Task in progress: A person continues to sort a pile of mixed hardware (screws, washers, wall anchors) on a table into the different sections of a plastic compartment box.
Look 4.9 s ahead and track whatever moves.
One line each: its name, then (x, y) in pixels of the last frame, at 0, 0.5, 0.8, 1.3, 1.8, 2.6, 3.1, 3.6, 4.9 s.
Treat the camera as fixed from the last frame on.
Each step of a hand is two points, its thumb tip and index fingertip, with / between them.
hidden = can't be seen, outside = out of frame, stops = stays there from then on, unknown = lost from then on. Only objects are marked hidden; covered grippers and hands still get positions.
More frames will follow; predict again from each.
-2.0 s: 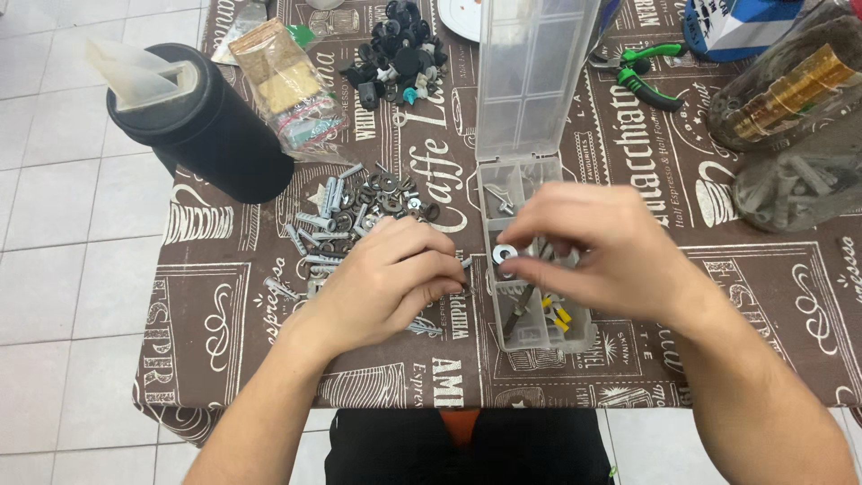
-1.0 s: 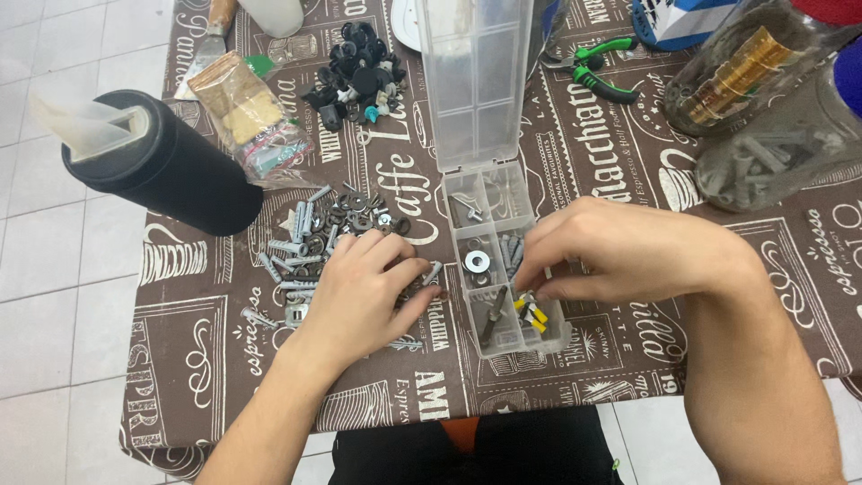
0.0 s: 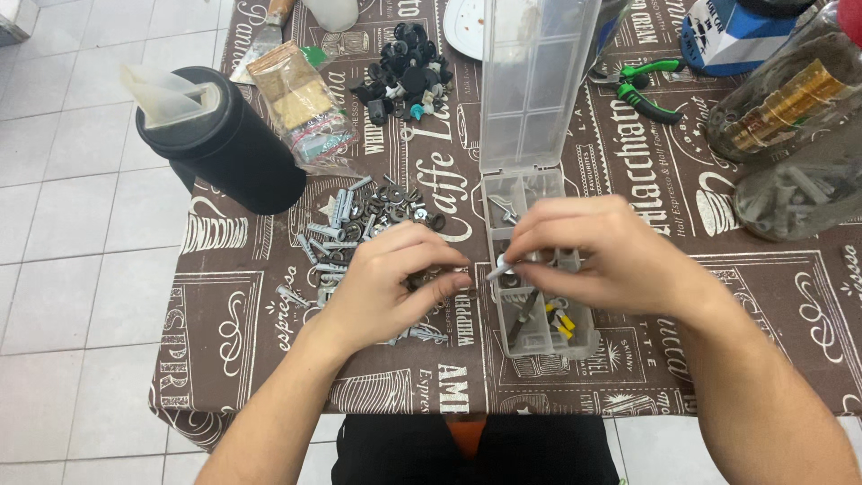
small metal washer: hidden (423, 237) (439, 250) (470, 276) (473, 271) hidden hidden hidden hidden
left hand: (467, 279)/(466, 266) (417, 243)/(414, 235) (445, 284)/(440, 271) (467, 281)/(459, 273) (470, 283)/(469, 274) (466, 281)/(467, 269) (458, 260)/(459, 250) (433, 251)/(435, 244) (463, 279)/(458, 275)
right hand: (515, 272)/(504, 265) (550, 263)/(530, 240) (553, 256)/(533, 234) (492, 288)/(482, 257) (488, 283)/(481, 275) (507, 266)/(493, 255) (510, 239)/(509, 230) (555, 193)/(542, 191) (484, 281)/(477, 269)

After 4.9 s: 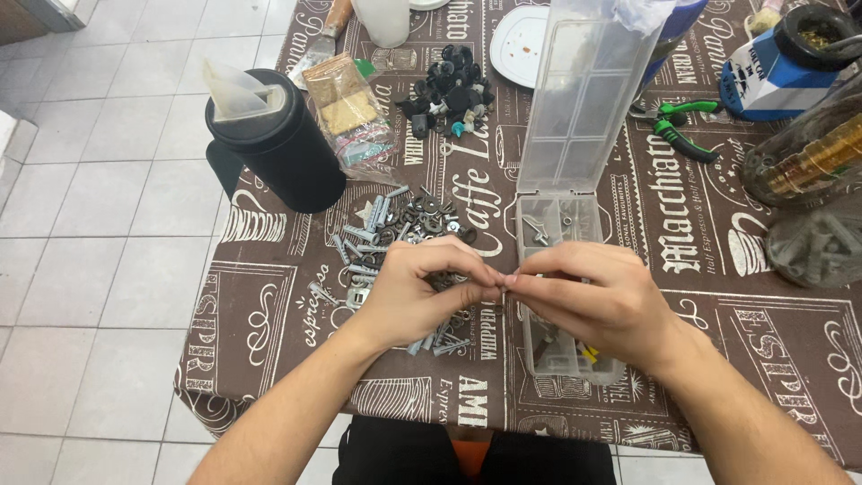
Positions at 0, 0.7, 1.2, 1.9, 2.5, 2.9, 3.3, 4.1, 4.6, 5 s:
small metal nut: (504, 284) (578, 211) hidden hidden hidden hidden hidden hidden hidden hidden
small metal ring washer: hidden hidden (463, 317) (506, 290) (583, 216) hidden hidden hidden hidden hidden
small metal nut: hidden hidden hidden hidden hidden hidden (503, 272) (571, 213) hidden hidden
left hand: (497, 291)/(493, 287) (477, 269)/(477, 270) (465, 330)/(469, 315) (499, 294)/(499, 293) (463, 332)/(453, 319) (480, 307)/(478, 302) (501, 281)/(501, 275) (493, 272)/(489, 256) (463, 256)/(461, 245) (459, 249)/(455, 239)
right hand: (518, 295)/(512, 283) (583, 221)/(580, 205) (549, 257)/(549, 240) (515, 300)/(512, 284) (599, 223)/(588, 214) (576, 235)/(566, 232) (519, 286)/(513, 279) (575, 219)/(574, 211) (589, 226)/(585, 217) (592, 238)/(596, 201)

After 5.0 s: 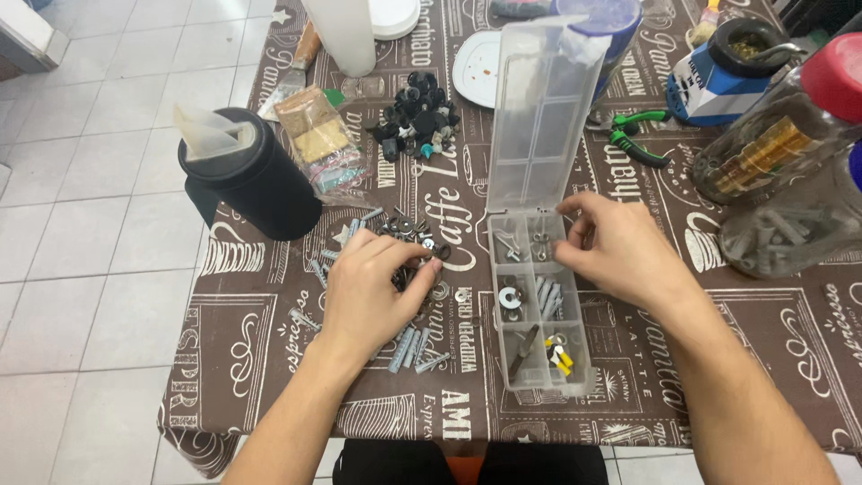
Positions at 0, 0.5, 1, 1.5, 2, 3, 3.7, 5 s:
left hand: (433, 267)/(428, 258) (441, 280)/(421, 237) (435, 268)/(428, 261) (479, 279)/(482, 275) (449, 293)/(451, 282) (480, 291)/(483, 283) (422, 273)/(418, 257) (470, 256)/(458, 255)
right hand: (558, 248)/(561, 213) (551, 253)/(554, 231) (531, 255)/(531, 251) (494, 287)/(488, 277) (526, 275)/(522, 266) (508, 286)/(499, 277) (527, 283)/(520, 273) (566, 279)/(558, 275)

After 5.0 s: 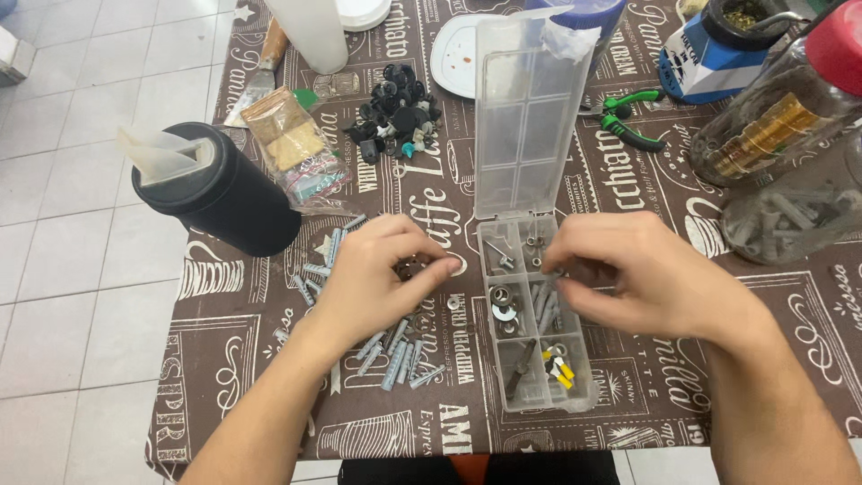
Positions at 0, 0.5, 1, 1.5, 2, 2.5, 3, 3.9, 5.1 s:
clear plastic compartment box with hinged lid: (525, 284) (525, 284) (525, 284) (560, 284) (561, 274) (567, 282) (560, 260) stops
left hand: (457, 265)/(445, 264) (433, 259)/(429, 251) (432, 260)/(428, 246) (431, 259)/(429, 244) (436, 256)/(426, 248) (466, 329)/(459, 300) (458, 318)/(453, 294) (488, 332)/(469, 236) (421, 262)/(410, 250)
right hand: (562, 283)/(553, 280) (534, 282)/(527, 267) (515, 277)/(524, 273) (547, 269)/(562, 272) (578, 257)/(602, 277) (571, 341)/(527, 250) (557, 312)/(530, 213) outside/(729, 251) (522, 319)/(519, 305)

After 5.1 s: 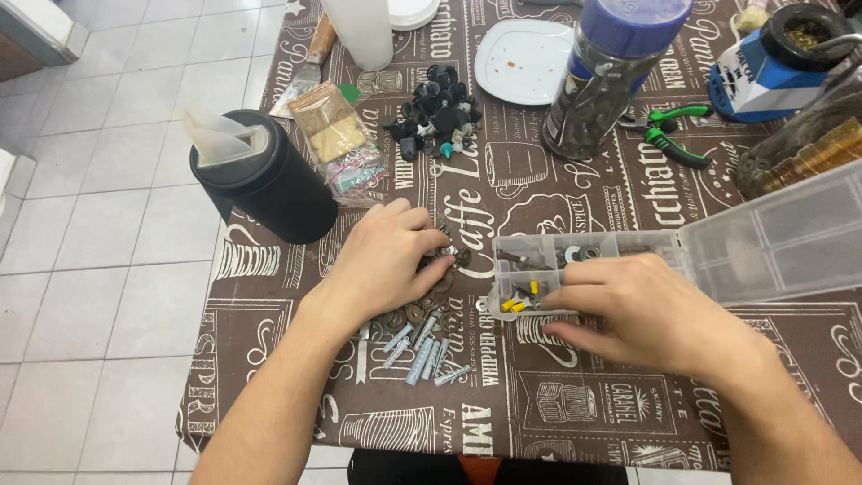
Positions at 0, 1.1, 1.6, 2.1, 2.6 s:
left hand: (452, 260)/(442, 248) (474, 253)/(472, 247) (564, 369)/(564, 360) (556, 337)/(544, 283) (532, 346)/(518, 235)
right hand: (551, 325)/(549, 310) (547, 444)/(573, 421) (580, 379)/(574, 368) (592, 282)/(595, 272) (595, 320)/(596, 293)

